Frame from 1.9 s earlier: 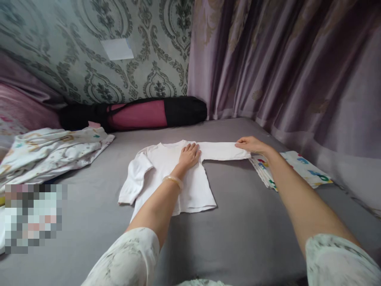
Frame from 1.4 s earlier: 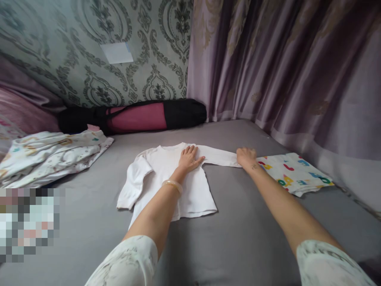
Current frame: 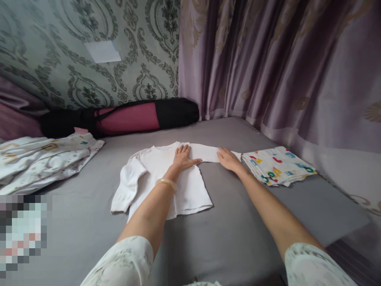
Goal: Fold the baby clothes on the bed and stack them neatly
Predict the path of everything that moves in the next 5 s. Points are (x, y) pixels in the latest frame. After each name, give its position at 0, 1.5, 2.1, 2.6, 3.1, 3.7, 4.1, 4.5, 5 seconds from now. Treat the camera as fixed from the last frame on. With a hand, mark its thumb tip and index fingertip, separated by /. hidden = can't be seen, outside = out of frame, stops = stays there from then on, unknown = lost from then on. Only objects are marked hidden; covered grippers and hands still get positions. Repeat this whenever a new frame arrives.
white long-sleeved baby shirt: (171, 177) (171, 177) (171, 177) (171, 177) (171, 176) (162, 177) (165, 176) stops
left hand: (201, 160)/(191, 147) (191, 160)/(188, 149) (155, 182)/(158, 174) (111, 188)/(114, 189) (121, 196)/(115, 199) (85, 186)/(79, 192) unknown
right hand: (219, 153)/(219, 148) (181, 143)/(183, 141) (172, 149)/(178, 143) (169, 150)/(175, 143) (143, 157)/(147, 150) (140, 158)/(145, 151) (137, 161)/(144, 151) unknown

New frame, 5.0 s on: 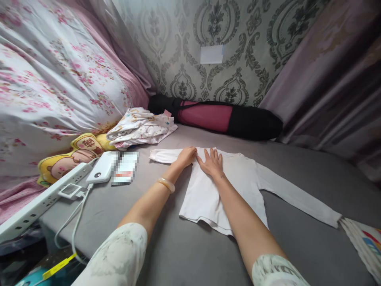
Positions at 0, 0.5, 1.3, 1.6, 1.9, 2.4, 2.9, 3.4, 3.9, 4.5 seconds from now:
left hand: (195, 154)/(198, 153) (178, 156)/(175, 149) (174, 157)/(172, 150) (175, 159)/(174, 153) (174, 155)/(172, 152) (175, 159)/(173, 153) (172, 157)/(171, 150) (183, 187)/(175, 193) (191, 209)/(179, 213) (187, 202)/(186, 188)
right hand: (198, 157)/(206, 150) (198, 157)/(206, 150) (197, 156)/(203, 149) (188, 154)/(191, 148) (186, 157)/(191, 150) (209, 167)/(211, 157) (219, 187)/(221, 175) (269, 210)/(265, 215) (264, 239)/(271, 251) (270, 239)/(269, 232)

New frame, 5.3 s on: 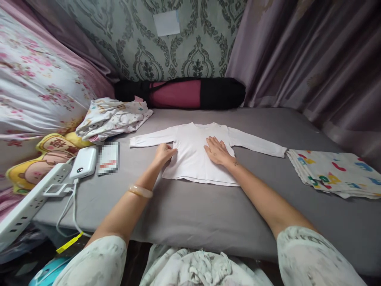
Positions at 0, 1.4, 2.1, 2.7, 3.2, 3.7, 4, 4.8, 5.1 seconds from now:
left hand: (176, 152)/(174, 154) (171, 161)/(169, 155) (194, 159)/(194, 152) (195, 165)/(195, 157) (222, 149)/(227, 147) (233, 154)/(230, 145) (235, 156)/(232, 146) (252, 207)/(244, 183) (221, 167)/(220, 172)
right hand: (205, 147)/(206, 140) (179, 154)/(181, 144) (208, 154)/(207, 146) (209, 193)/(199, 180) (244, 147)/(238, 145) (247, 142)/(241, 142) (247, 143)/(241, 142) (219, 158)/(217, 148) (215, 165)/(214, 154)

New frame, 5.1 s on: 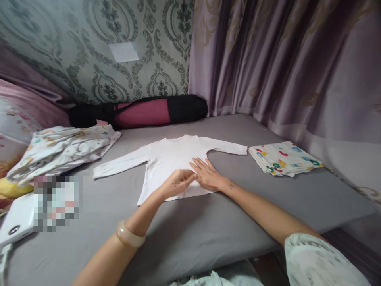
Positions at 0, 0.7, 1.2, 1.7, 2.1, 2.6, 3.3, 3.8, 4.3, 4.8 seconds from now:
left hand: (196, 177)/(197, 181) (176, 172)/(171, 163) (175, 172)/(170, 163) (175, 172)/(170, 164) (185, 156)/(185, 154) (204, 148)/(202, 141) (206, 150)/(202, 139) (199, 142)/(194, 138) (162, 138)/(169, 143) (167, 144)/(166, 144)
right hand: (192, 175)/(190, 164) (192, 176)/(190, 164) (228, 145)/(224, 144) (240, 145)/(239, 145) (232, 123)/(234, 127) (240, 120)/(239, 122) (219, 115)/(219, 116) (211, 121)/(211, 120) (177, 136)/(173, 140) (210, 129)/(205, 130)

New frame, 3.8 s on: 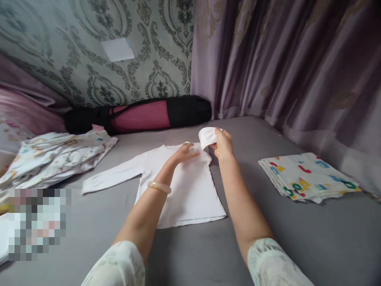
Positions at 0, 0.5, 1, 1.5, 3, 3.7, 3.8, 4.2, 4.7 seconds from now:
left hand: (200, 153)/(195, 146) (159, 147)/(166, 152) (164, 154)/(163, 154) (159, 159)/(161, 149) (178, 158)/(177, 151) (173, 159)/(170, 151) (171, 159)/(168, 152) stops
right hand: (215, 129)/(214, 128) (174, 147)/(171, 150) (213, 137)/(208, 138) (190, 154)/(194, 147) (180, 160)/(178, 151) (186, 157)/(188, 148) (187, 156)/(191, 147) (188, 155)/(195, 147) (194, 152)/(201, 146)

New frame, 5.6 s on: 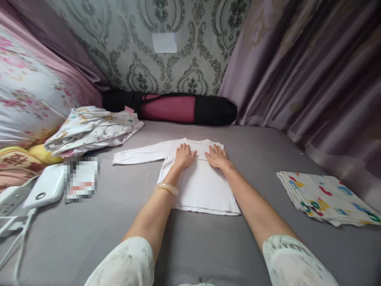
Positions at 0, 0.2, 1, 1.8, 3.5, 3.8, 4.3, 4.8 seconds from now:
left hand: (195, 151)/(189, 146) (185, 144)/(181, 140) (163, 144)/(162, 141) (123, 156)/(115, 157) (176, 128)/(173, 131) (199, 145)/(196, 137) (172, 152)/(173, 141) (176, 153)/(175, 143)
right hand: (206, 153)/(210, 146) (190, 153)/(192, 146) (174, 156)/(180, 148) (172, 149)/(171, 150) (198, 145)/(194, 148) (207, 142)/(198, 145) (205, 147)/(203, 145) (212, 150)/(212, 146)

